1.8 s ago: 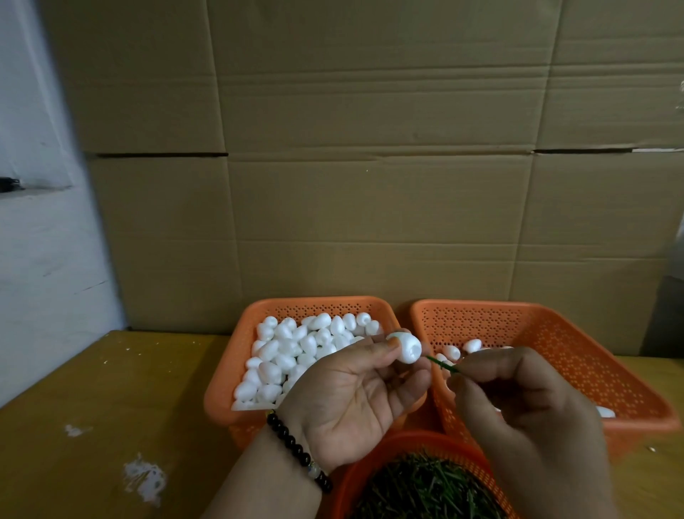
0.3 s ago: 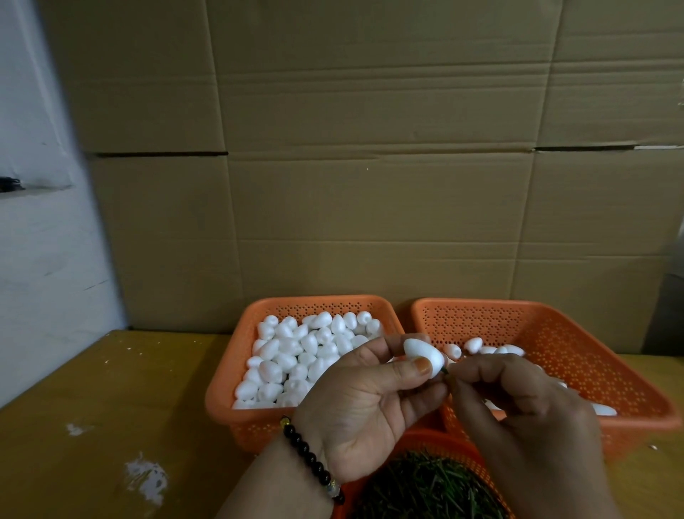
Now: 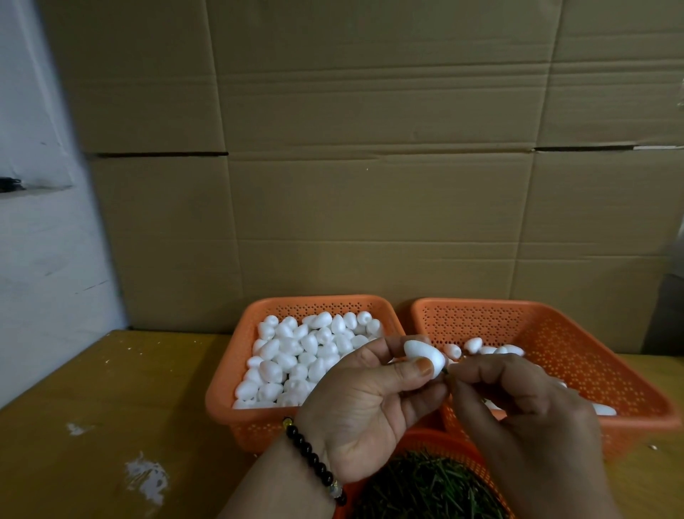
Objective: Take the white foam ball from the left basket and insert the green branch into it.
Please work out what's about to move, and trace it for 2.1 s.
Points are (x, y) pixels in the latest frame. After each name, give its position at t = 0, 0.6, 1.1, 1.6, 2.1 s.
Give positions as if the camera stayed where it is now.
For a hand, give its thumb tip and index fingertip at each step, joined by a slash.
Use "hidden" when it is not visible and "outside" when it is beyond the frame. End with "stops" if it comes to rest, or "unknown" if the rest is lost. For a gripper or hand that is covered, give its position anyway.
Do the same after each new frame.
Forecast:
white foam ball: (424, 357) (424, 354) (438, 363) (440, 361) (443, 361)
short green branch: (447, 371) (447, 373) (462, 383) hidden hidden
left hand: (441, 377)/(436, 343) (436, 370)/(432, 343) (460, 388)/(442, 352) (437, 362)/(451, 348) (435, 354)/(451, 352)
right hand: (448, 385)/(447, 379) (440, 390)/(451, 360) (439, 383)/(444, 358) (425, 388)/(445, 360) (433, 386)/(446, 358)

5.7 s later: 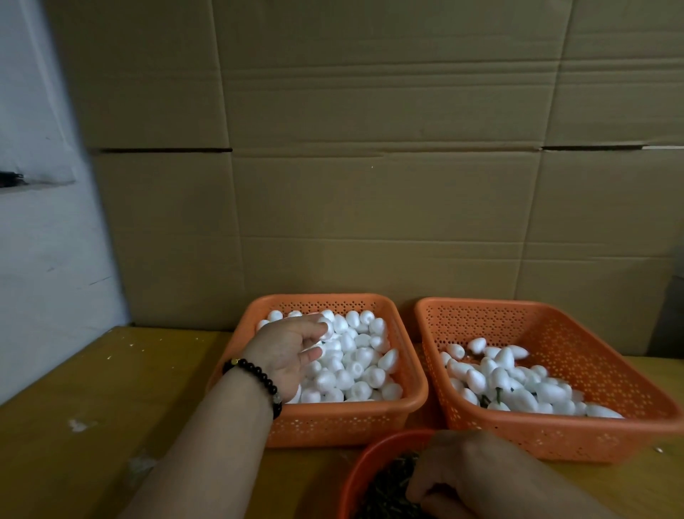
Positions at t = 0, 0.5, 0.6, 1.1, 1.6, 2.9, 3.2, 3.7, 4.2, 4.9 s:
white foam ball: hidden (339, 321) (347, 322) (396, 342) (422, 363) (430, 354) (427, 349) (430, 352) (435, 357) (436, 359)
short green branch: hidden hidden hidden hidden (441, 433) (466, 350) (465, 350) (462, 356) (460, 365) (460, 368)
left hand: (329, 331)/(330, 319) (347, 331)/(352, 305) (355, 333)/(361, 306) (411, 364)/(401, 331) (436, 385)/(454, 345) (432, 367)/(432, 339) (426, 355)/(437, 337) (430, 353)/(438, 338) (432, 357)/(441, 341) (433, 359)/(443, 344)

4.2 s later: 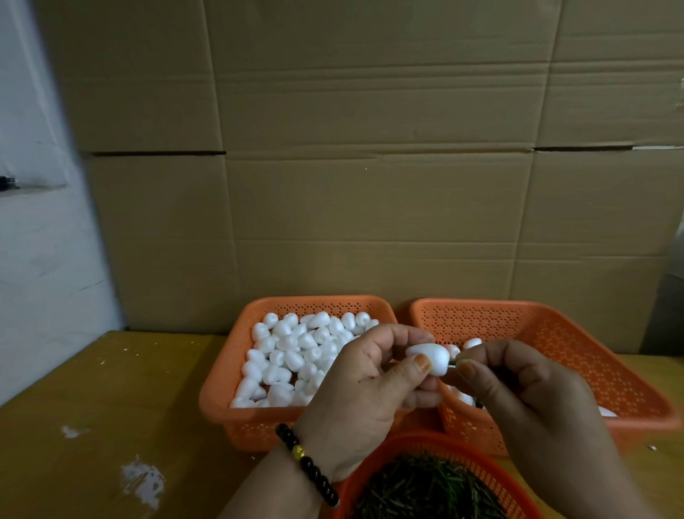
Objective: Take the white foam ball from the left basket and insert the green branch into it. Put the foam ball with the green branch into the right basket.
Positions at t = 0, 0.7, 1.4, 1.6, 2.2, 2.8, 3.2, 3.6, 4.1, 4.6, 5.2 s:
white foam ball: (429, 358) (429, 360) (444, 366) (442, 364) (437, 365) (514, 387) hidden hidden hidden hidden hidden
short green branch: (453, 366) (453, 368) (460, 372) (462, 372) (469, 375) hidden hidden hidden hidden hidden hidden
left hand: (425, 359)/(435, 342) (426, 361)/(436, 345) (442, 398)/(453, 340) (446, 382)/(459, 343) (444, 368)/(444, 363) (364, 353)/(366, 346) (318, 364)/(328, 365) unknown
right hand: (463, 376)/(452, 358) (463, 379)/(449, 359) (441, 399)/(436, 359) (442, 395)/(429, 354) (432, 393)/(439, 347) (500, 380)/(504, 365) (486, 397)/(466, 375) unknown

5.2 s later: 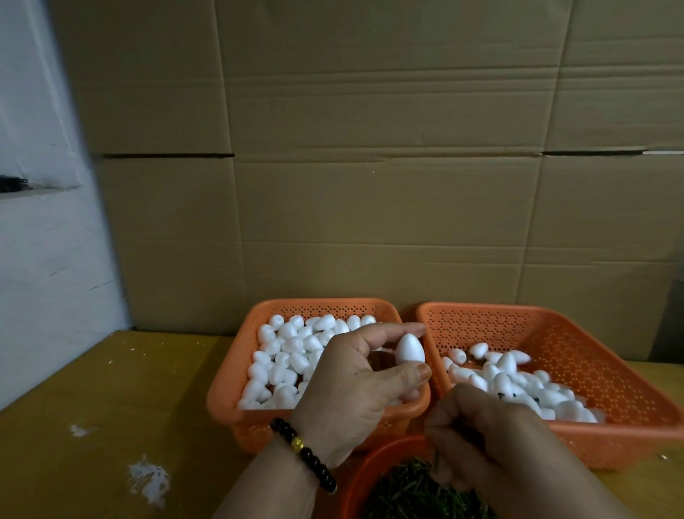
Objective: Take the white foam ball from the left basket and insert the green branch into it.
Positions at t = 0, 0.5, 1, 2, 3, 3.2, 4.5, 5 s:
white foam ball: (409, 351) (414, 343) (415, 347) (426, 352) (438, 361) (438, 361) (456, 371) (455, 374)
left hand: (433, 373)/(433, 331) (410, 352)/(425, 319) (421, 351)/(436, 328) (426, 355)/(438, 334) (442, 371)/(453, 344) (442, 372)/(452, 341) (450, 363)/(452, 368) (446, 360)/(452, 369)
right hand: (426, 427)/(430, 441) (459, 409)/(457, 387) (448, 403)/(450, 364) (460, 386)/(457, 372) (461, 391)/(459, 381) (451, 382)/(461, 371) (441, 385)/(454, 367) (441, 384)/(444, 359)

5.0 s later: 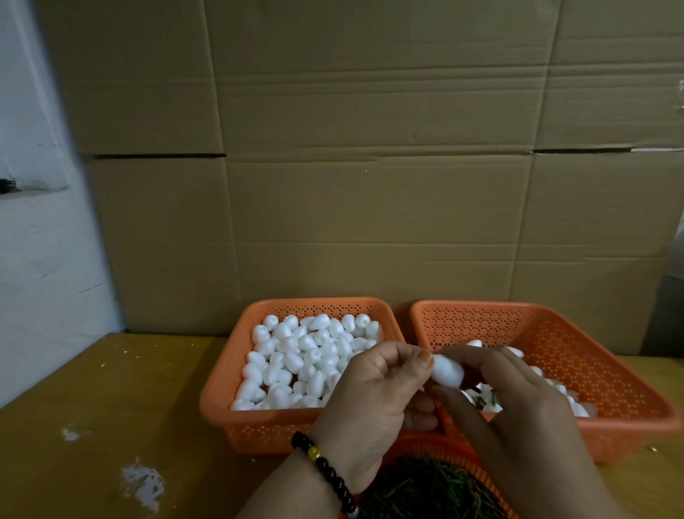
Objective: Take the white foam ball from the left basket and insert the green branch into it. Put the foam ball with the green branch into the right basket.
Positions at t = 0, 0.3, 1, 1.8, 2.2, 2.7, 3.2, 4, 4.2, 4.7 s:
white foam ball: (447, 371) (484, 370) hidden hidden hidden hidden hidden hidden hidden hidden
white foam ball: hidden hidden hidden hidden hidden hidden (369, 337) (375, 328) stops
short green branch: hidden hidden hidden hidden hidden hidden hidden (420, 418) (417, 409) (425, 388)
left hand: (437, 357)/(444, 366) (366, 341)/(373, 332) unknown
right hand: (432, 381)/(435, 357) (473, 374)/(479, 378) unknown

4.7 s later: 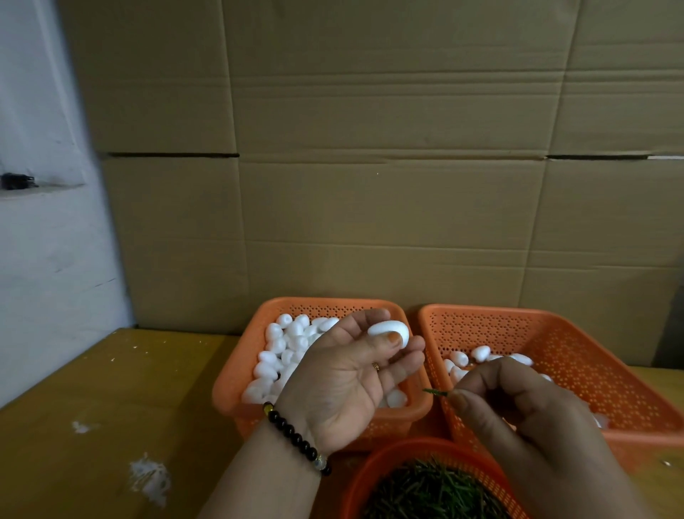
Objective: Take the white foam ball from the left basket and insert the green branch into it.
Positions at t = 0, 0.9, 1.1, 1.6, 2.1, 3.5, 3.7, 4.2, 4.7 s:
white foam ball: (389, 334) (434, 351) (436, 353) (441, 358) (444, 361) (441, 348) (457, 359) (463, 358) (464, 368)
short green branch: (437, 393) (460, 359) (460, 361) (462, 367) (464, 370) (465, 357) hidden hidden hidden
left hand: (411, 343)/(400, 318) (441, 349)/(452, 355) (441, 349)/(454, 356) (450, 356)/(446, 355) (463, 361)/(454, 358) (451, 360)/(451, 335) (474, 380)/(466, 343) (459, 360)/(464, 344) (459, 359)/(463, 363)
right hand: (457, 412)/(453, 400) (476, 378)/(477, 370) (475, 378)/(478, 370) (473, 381)/(471, 373) (474, 384)/(469, 373) (454, 395)/(471, 345) (449, 393)/(464, 362) (464, 387)/(455, 355) (453, 391)/(463, 362)

